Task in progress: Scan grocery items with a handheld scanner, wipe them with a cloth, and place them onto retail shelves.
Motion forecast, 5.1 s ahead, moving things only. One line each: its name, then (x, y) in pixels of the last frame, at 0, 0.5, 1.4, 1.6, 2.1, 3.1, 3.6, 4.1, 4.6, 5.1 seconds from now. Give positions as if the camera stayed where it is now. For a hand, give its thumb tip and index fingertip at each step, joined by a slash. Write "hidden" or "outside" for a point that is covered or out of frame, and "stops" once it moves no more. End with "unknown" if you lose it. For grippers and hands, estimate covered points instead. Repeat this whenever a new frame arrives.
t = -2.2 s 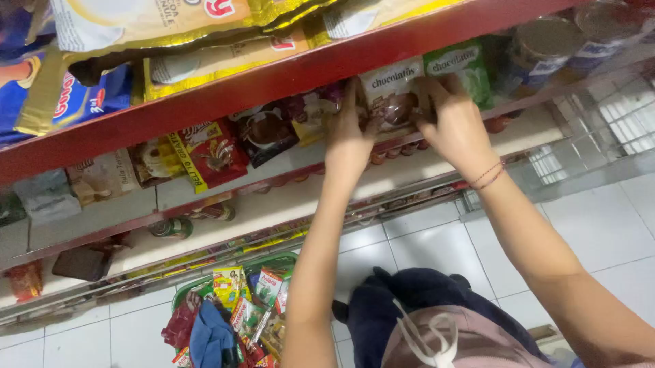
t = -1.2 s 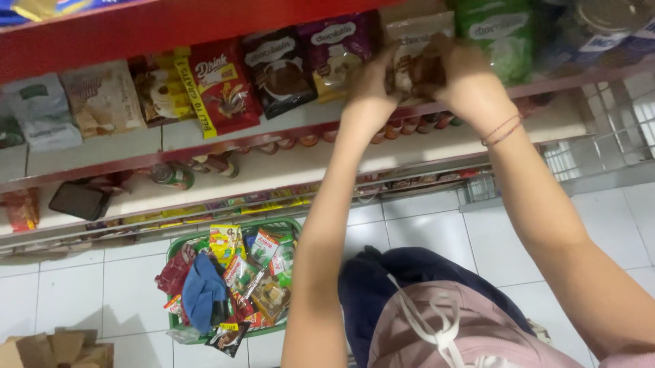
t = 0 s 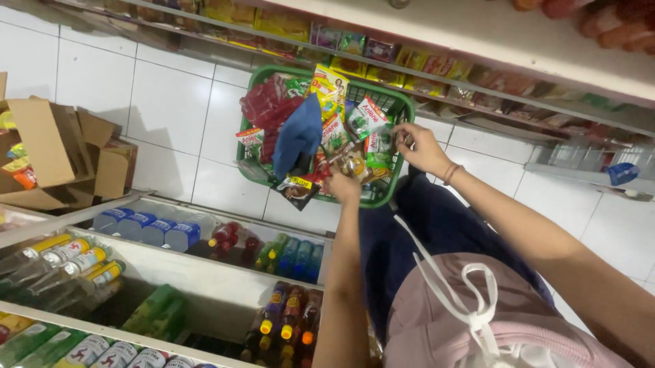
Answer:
black Chocolatos sachet: (297, 191) (297, 191) (312, 187) (312, 191) (376, 149) (369, 147) (369, 147) (377, 147) (381, 148) (380, 158)
blue cloth: (298, 136) (310, 127) (389, 128) (369, 138) (366, 116) stops
red checkered cloth: (268, 105) (268, 105) (268, 105) (268, 105) (268, 105) (268, 105) (268, 105) (268, 105) (268, 105) (290, 96)
green Milo sachet: hidden hidden (290, 159) (290, 159) (290, 159) (287, 145) (292, 147) (329, 144) (303, 138) (290, 154)
left hand: (355, 172)/(336, 167) (318, 163)/(301, 150) (307, 187)/(292, 190) (314, 187)/(306, 188) (362, 156)/(357, 146) (306, 143)/(295, 138) (282, 163)/(267, 153) (316, 160)/(315, 151) (314, 149)/(304, 141) (343, 117)/(338, 88)
right hand: (401, 142)/(395, 130) (370, 164)/(364, 153) (385, 128)/(385, 119) (376, 149)/(381, 121) (376, 127)/(362, 140) (356, 143)/(362, 135) (359, 142)/(365, 133) (372, 138)/(373, 132) (381, 135)/(378, 127) (371, 153)/(370, 146)

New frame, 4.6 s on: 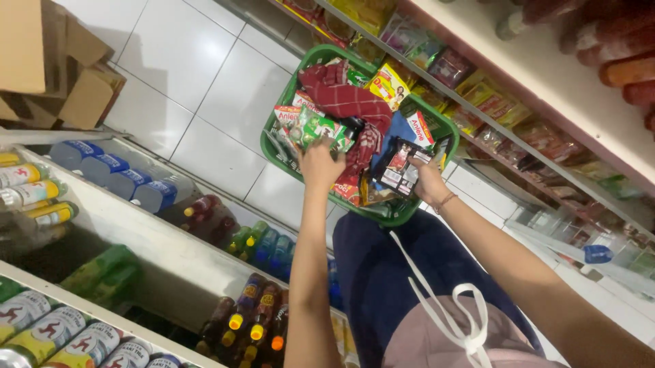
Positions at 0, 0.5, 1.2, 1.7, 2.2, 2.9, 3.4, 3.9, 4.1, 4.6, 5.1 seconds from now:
purple and yellow Chocolatos sachet: hidden hidden hidden (415, 132) (421, 142) outside outside outside outside outside hidden
black Chocolatos sachet: (402, 168) (400, 176) (458, 200) (423, 171) (438, 152) (457, 171) stops
red checkered cloth: (348, 105) (328, 82) (336, 113) stops
green Milo sachet: (323, 131) (309, 138) stops
left hand: (339, 149)/(331, 137) (375, 125)/(379, 94) (442, 165)/(434, 152) (397, 126)/(393, 122) (398, 130)/(399, 132) outside outside outside outside outside outside
right hand: (408, 155)/(407, 146) (393, 170)/(394, 163) (457, 187)/(457, 186) (433, 161)/(430, 158) (440, 148)/(446, 143) outside outside outside outside outside unknown

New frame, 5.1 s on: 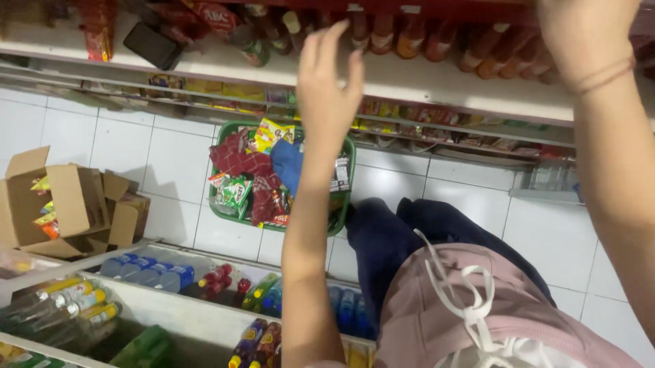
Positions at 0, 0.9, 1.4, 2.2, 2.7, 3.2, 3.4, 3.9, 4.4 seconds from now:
black Chocolatos sachet: (340, 175) (318, 165) (335, 165) (326, 144) (326, 138) (327, 130) (311, 140) (317, 137) (322, 139)
blue cloth: (288, 166) (288, 166) (298, 153) (328, 151) (308, 136) (296, 158) (306, 157) (307, 188) (292, 148)
left hand: (358, 56)/(345, 33) (320, 175)/(316, 158) (298, 160)/(292, 144) (295, 177)/(294, 153) (288, 169)/(285, 136) (271, 167)/(279, 151) (294, 174)/(289, 150) (282, 205)/(288, 192) (293, 185)/(290, 149)

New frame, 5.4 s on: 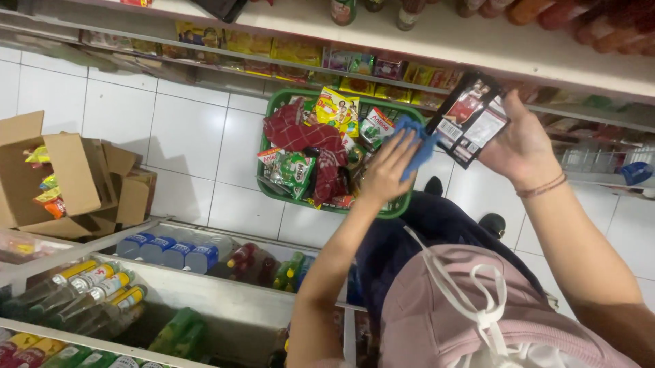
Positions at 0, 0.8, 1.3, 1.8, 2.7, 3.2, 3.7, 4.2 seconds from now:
black Chocolatos sachet: (471, 118) (424, 138) (440, 112) (432, 114) (450, 146) (429, 171) (435, 186) (444, 166)
blue cloth: (414, 143) (377, 122) stops
red checkered cloth: (309, 141) (390, 144) (389, 140) (405, 162) (424, 185) (437, 209) (348, 126) (336, 146)
left hand: (416, 171)/(419, 142) (394, 161)/(372, 139) (426, 170)/(423, 140) (438, 169)/(427, 145) (464, 216)/(495, 198) (465, 215)/(460, 201) (353, 109)/(339, 99) (319, 151)/(300, 142)
right hand: (509, 90)/(472, 91) (430, 137)/(415, 129) (476, 102)/(415, 95) (494, 103)/(428, 104) (494, 109)/(446, 116) (470, 154)/(407, 165) (478, 130)/(418, 130) (483, 119)/(408, 133)

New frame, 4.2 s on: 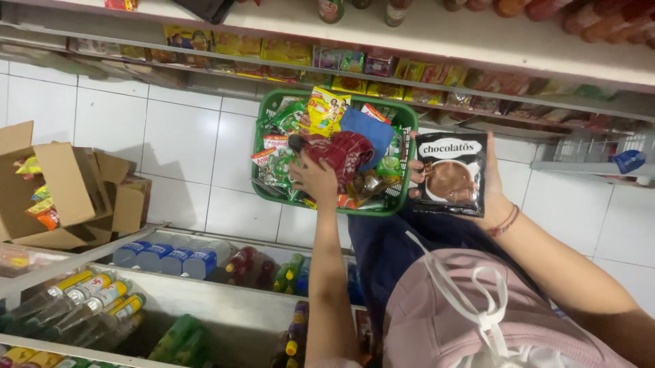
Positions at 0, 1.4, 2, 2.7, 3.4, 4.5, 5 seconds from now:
black Chocolatos sachet: (450, 174) (472, 146) (465, 134) (480, 138) (557, 148) outside outside
red checkered cloth: (340, 156) (362, 164) stops
black handheld barcode scanner: (298, 145) (315, 154) (352, 153) (344, 151) (328, 155) stops
left hand: (322, 161)/(302, 152) (325, 173)/(304, 161) (358, 173)/(356, 172) (358, 175)/(342, 163) (441, 121)/(437, 100) outside outside
right hand: (489, 126)/(413, 141) (494, 116)/(470, 122) (469, 132)/(463, 126) (489, 134)/(480, 125) (548, 129)/(501, 128) outside outside

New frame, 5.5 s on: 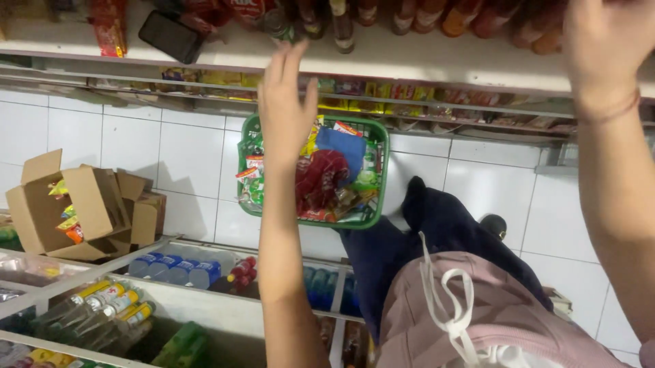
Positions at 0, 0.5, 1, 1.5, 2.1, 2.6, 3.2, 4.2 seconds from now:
blue cloth: (342, 148) (342, 148) (342, 148) (342, 148) (353, 134) (308, 121) (308, 134) (308, 134)
red checkered cloth: (320, 178) (327, 148) (264, 135) (278, 130) (260, 108) stops
green Chocolatos sachet: hidden (370, 158) (370, 158) (370, 158) (370, 158) (381, 148) (378, 149) (376, 133)
left hand: (314, 82)/(304, 46) (321, 173)/(320, 144) (268, 160)/(258, 142) (287, 152)/(277, 132) (359, 168)/(366, 147) (319, 154)/(316, 132) (311, 166)/(288, 152) (295, 187)/(298, 198)
right hand: (569, 24)/outside (384, 175)/(386, 169) (389, 181)/(391, 177) (387, 175)/(389, 170) (390, 174)/(391, 169) (371, 172)/(383, 167) (365, 178)/(392, 158) (381, 151)/(379, 137)

